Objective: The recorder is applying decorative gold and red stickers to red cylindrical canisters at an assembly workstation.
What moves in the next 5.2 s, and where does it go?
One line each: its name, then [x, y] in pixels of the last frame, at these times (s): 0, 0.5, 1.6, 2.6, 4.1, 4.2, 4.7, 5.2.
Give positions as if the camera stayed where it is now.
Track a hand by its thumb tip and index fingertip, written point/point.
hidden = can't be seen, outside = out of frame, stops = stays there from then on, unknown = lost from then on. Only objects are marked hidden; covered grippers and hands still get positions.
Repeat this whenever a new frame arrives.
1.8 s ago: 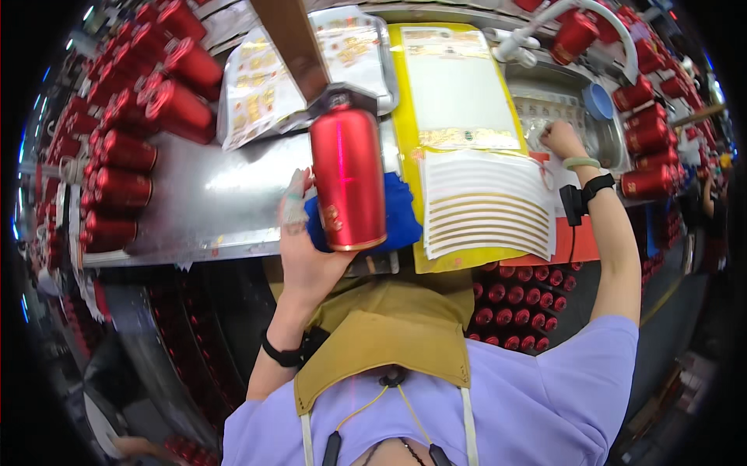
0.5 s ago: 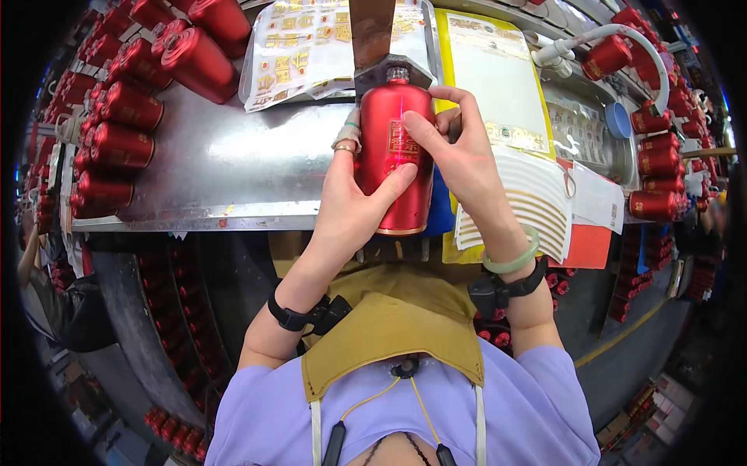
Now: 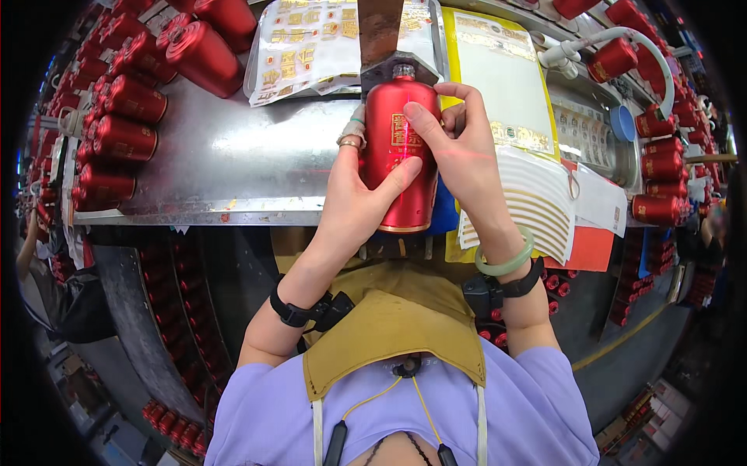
dark green scraper card: [456, 123] [463, 129] [428, 213] [479, 164] [404, 215] [407, 190] [369, 76] [393, 66]
left hand: [416, 161]/[384, 115] [406, 158]/[378, 112] [397, 150]/[377, 108] [329, 122]/[336, 107] [396, 120]/[370, 79] [398, 121]/[373, 79] [305, 106]/[341, 100] [314, 122]/[350, 112]
right hand: [406, 111]/[437, 95] [405, 124]/[436, 96] [419, 191]/[422, 175] [490, 140]/[479, 129] [443, 212]/[421, 206] [447, 197]/[428, 184] [408, 92]/[397, 82] [416, 179]/[394, 174]

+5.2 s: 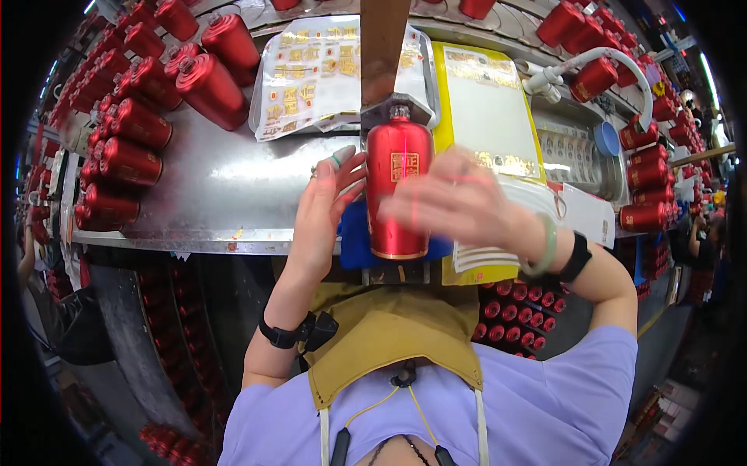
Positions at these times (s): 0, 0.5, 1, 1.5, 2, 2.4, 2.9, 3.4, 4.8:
red canister: [399, 186] [402, 211] [125, 219] stops
red canister: [212, 91] [212, 91] [212, 91] [212, 91] [190, 135] [391, 213] [395, 189] stops
dark green scraper card: [394, 114] [436, 108] [505, 159] [492, 111] [498, 144] [485, 156] [469, 170] hidden [447, 147]
left hand: [320, 162]/[351, 150] [413, 197]/[410, 177] [128, 197]/[109, 222] [213, 102]/[158, 96] [201, 129]/[170, 123] [376, 181]/[386, 168] [398, 167]/[374, 140] [419, 206]/[376, 146] [416, 198]/[375, 144]
right hand: [415, 213]/[395, 209] [458, 113]/[453, 88] [512, 156]/[514, 137] [488, 95]/[481, 88] [459, 146]/[472, 142] [398, 251]/[433, 169] [437, 162]/[438, 144] [435, 83]/[421, 76] [412, 156]/[411, 138]

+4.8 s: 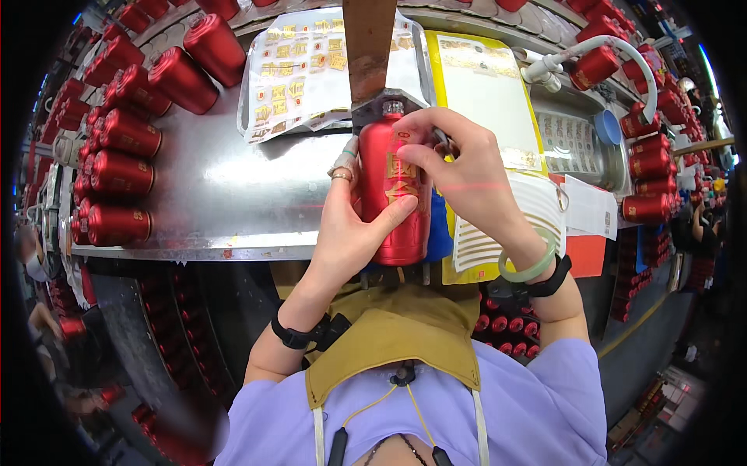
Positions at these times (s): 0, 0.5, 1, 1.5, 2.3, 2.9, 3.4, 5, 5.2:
red canister: [394, 189] [396, 188] [392, 190] [371, 193] [397, 189] [396, 189] [398, 188] [386, 188] [394, 186]
dark green scraper card: [445, 142] [450, 141] [446, 144] [406, 113] [458, 169] [455, 174] [456, 172] hidden [476, 145]
gold large-character sticker: [402, 177] [403, 175] [399, 178] [366, 169] [397, 184] [400, 180] [402, 179] [383, 173] [396, 172]
left hand: [413, 197]/[369, 140] [412, 199]/[365, 141] [409, 201]/[362, 143] [358, 182]/[339, 145] [360, 156]/[358, 132] [393, 168]/[360, 131] [387, 162]/[360, 130] [369, 163]/[351, 129] [357, 167]/[353, 148]
right hand: [407, 152]/[406, 133] [409, 143]/[407, 124] [407, 145]/[405, 125] [385, 120]/[397, 111] [418, 157]/[423, 131] [406, 171]/[424, 138] [409, 165]/[424, 137] [425, 96]/[413, 84] [446, 133]/[441, 122]

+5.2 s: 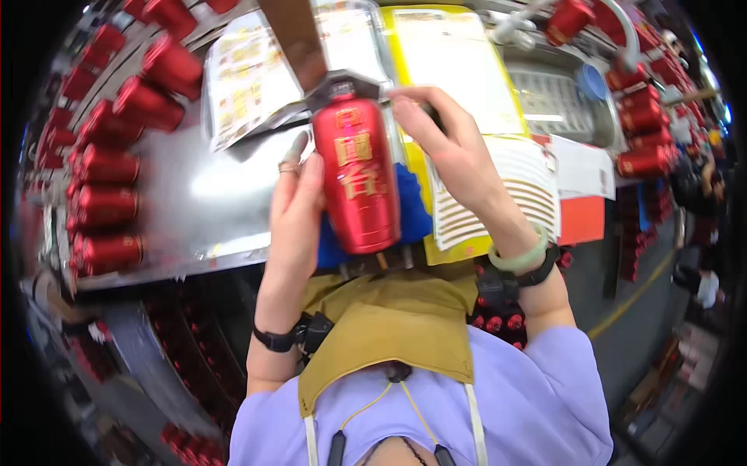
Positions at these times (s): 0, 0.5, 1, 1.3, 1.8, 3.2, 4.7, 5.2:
dark green scraper card: [431, 115] [417, 164] [415, 163] [418, 161] [413, 149] [366, 195] [432, 137] [436, 129]
left hand: [312, 160]/[311, 141] [357, 185]/[310, 142] [348, 171]/[317, 141] [353, 174]/[313, 141] [374, 177]/[316, 140] [280, 169]/[290, 150] [346, 190]/[348, 136] [350, 156]/[352, 107]
right hand: [393, 108]/[392, 98] [366, 174]/[385, 128] [364, 174]/[383, 130] [367, 170]/[382, 132] [379, 144]/[383, 130] [389, 240]/[372, 234] [436, 140]/[450, 121] [444, 124]/[443, 100]

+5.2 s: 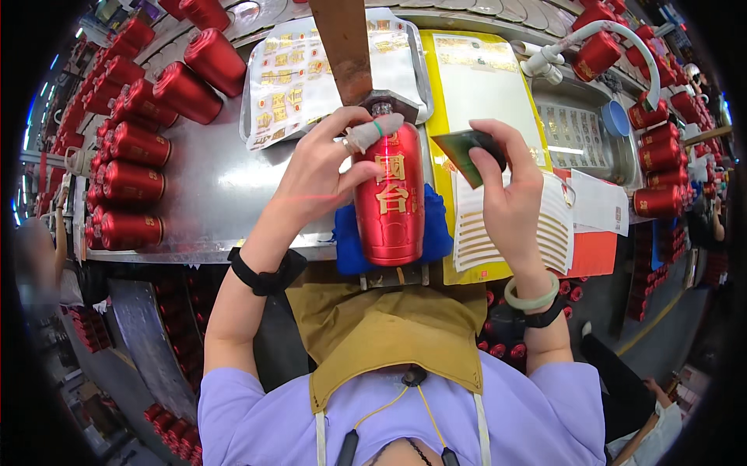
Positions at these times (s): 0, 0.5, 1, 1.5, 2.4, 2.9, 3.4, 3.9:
dark green scraper card: [468, 155] [350, 163] [400, 131] [431, 162] [507, 139] [508, 137] [510, 135] [512, 131]
gold large-character sticker: [391, 176] [390, 194] [390, 194] [387, 172] stops
gold band sticker with green emblem: hidden hidden hidden hidden hidden [467, 68] [506, 100] [433, 177]
left hand: [384, 172]/[391, 125] [254, 152]/[316, 128] [292, 174]/[343, 158] [384, 188]/[367, 155] [413, 205]/[372, 156] [337, 188]/[303, 151] [316, 187]/[297, 155] [308, 192]/[383, 101]
right hand: [475, 151]/[477, 128] [377, 170]/[374, 162] [412, 150]/[403, 134] [420, 159]/[434, 129] [472, 138]/[486, 120] [506, 108]/[491, 81] [527, 115]/[546, 130] [443, 142]/[452, 146]

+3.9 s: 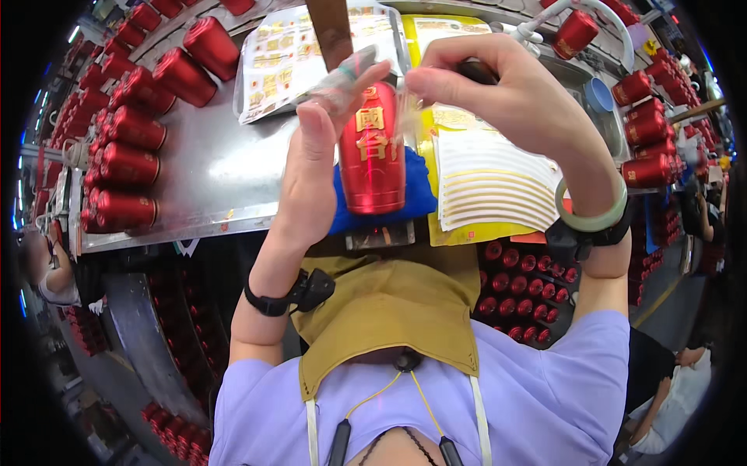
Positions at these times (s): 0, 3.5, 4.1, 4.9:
dark green scraper card: [476, 72] [442, 178] [426, 182] hidden
gold band sticker with green emblem: [407, 116] [379, 185] [378, 186] [382, 179]
right hand: [412, 81]/[425, 93] [405, 173]/[405, 180] [432, 157]/[430, 143] [381, 209]/[412, 130]

